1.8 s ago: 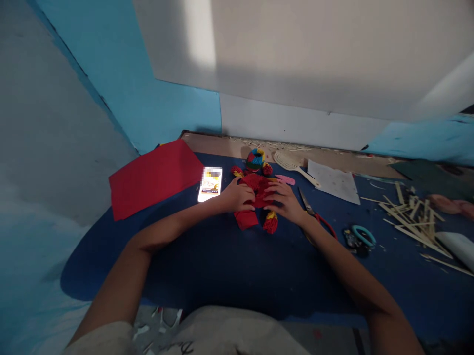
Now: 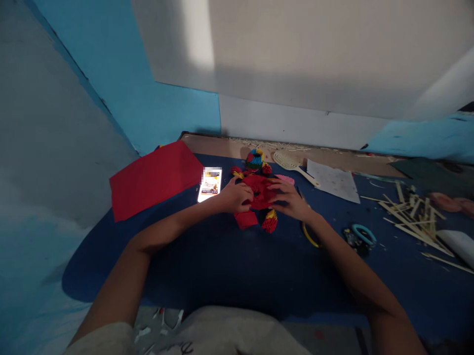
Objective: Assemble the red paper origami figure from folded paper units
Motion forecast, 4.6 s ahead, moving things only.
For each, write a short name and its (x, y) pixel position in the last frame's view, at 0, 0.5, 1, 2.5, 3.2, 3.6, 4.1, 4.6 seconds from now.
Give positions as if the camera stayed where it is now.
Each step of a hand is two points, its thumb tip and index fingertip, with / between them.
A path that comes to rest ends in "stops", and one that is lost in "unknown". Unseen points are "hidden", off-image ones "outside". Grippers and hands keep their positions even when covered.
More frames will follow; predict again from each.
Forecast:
red modular origami bowl-shaped body: (257, 191) (257, 192) (258, 192) (261, 204) (261, 204) (261, 204) (261, 204) (262, 199)
red and yellow origami foot: (270, 222) (270, 222) (270, 222) (270, 222) (270, 222) (276, 219) (280, 187) (284, 189)
red and yellow origami foot: (231, 208) (231, 208) (231, 208) (231, 208) (231, 208) (229, 210) (268, 180) (289, 193)
left hand: (250, 206)/(250, 204) (252, 209)/(255, 205) (256, 208)/(257, 207) (208, 187)/(197, 166) (231, 200)/(229, 192) (229, 213)/(228, 210) (266, 181)/(266, 181) (257, 207)/(258, 202)
right hand: (268, 207)/(268, 203) (260, 212)/(259, 206) (260, 212)/(259, 208) (290, 201)/(287, 193) (276, 237)/(271, 218) (277, 230)/(272, 218) (271, 200)/(278, 186) (277, 196)/(284, 179)

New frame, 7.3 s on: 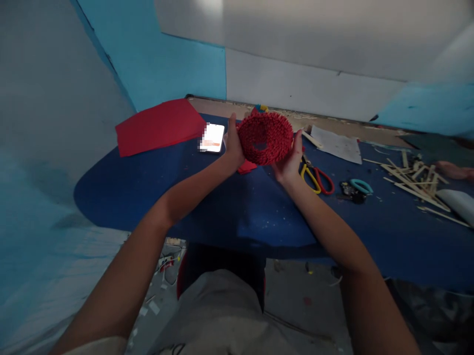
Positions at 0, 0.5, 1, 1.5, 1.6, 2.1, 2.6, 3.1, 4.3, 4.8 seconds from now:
red modular origami bowl-shaped body: (265, 138) (268, 145) (274, 147) (280, 147) (280, 148) (277, 148) (276, 149) (273, 153) (271, 142) (263, 151)
right hand: (302, 124)/(275, 127) (300, 126)/(287, 140) (311, 126)/(294, 144) (314, 125)/(297, 141) (312, 126)/(296, 142) (306, 126)/(294, 142) (305, 125)/(292, 146) (293, 127)/(287, 150) unknown

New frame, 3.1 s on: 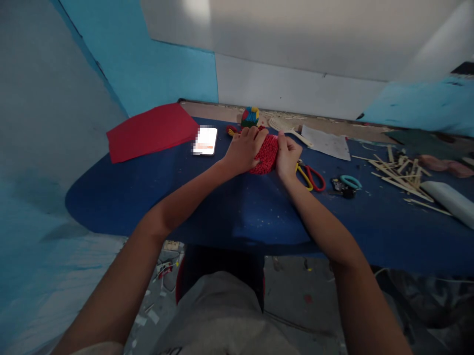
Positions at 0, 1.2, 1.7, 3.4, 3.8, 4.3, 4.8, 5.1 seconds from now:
red modular origami bowl-shaped body: (264, 153) (261, 143) (254, 151) (251, 149) (250, 150) (255, 141) stops
left hand: (258, 158)/(264, 133) (251, 141)/(260, 119) (244, 139)/(257, 107) (242, 159)/(247, 136) (241, 161)/(245, 136) (248, 156)/(249, 127) (244, 136)/(244, 128) (247, 138)/(248, 127)

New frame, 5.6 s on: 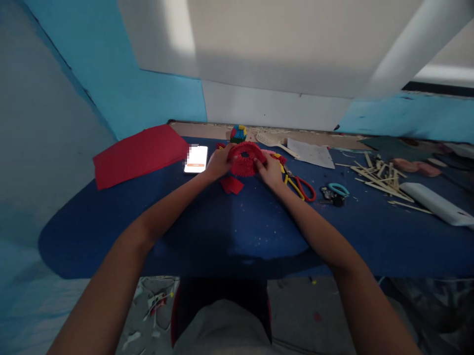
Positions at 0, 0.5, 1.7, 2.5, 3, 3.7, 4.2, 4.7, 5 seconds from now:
left hand: (237, 156)/(237, 147) (238, 154)/(236, 144) (242, 154)/(245, 150) (232, 151)/(228, 142) (240, 160)/(240, 155) (240, 159)/(242, 152) (238, 157)/(238, 153) (236, 157)/(240, 146) (235, 153)/(239, 147)
right hand: (255, 158)/(255, 153) (253, 156)/(256, 145) (251, 155)/(247, 150) (253, 149)/(257, 147) (248, 160)/(249, 154) (246, 163)/(247, 153) (246, 161)/(249, 161) (250, 155)/(253, 153) (248, 156)/(253, 147)

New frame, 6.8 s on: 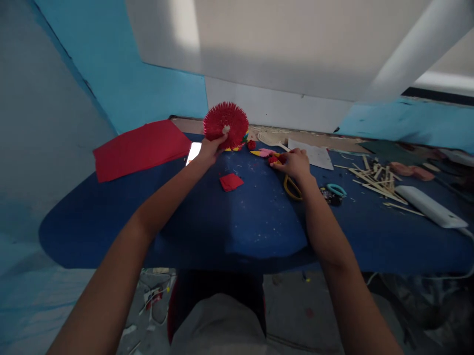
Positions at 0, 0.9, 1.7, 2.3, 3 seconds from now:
red modular origami bowl-shaped body: (226, 125) (247, 136) (246, 151) (243, 140) (237, 135)
red and yellow origami foot: (274, 160) (247, 145) (248, 147) (248, 149) (245, 156)
left hand: (228, 136)/(223, 132) (234, 143)/(241, 131) (226, 159)/(244, 145) (237, 156)/(242, 130) (239, 151)/(233, 126)
right hand: (271, 165)/(279, 159) (243, 144)/(244, 142) (241, 160)/(244, 148) (242, 149)/(244, 146) (241, 153)/(243, 154)

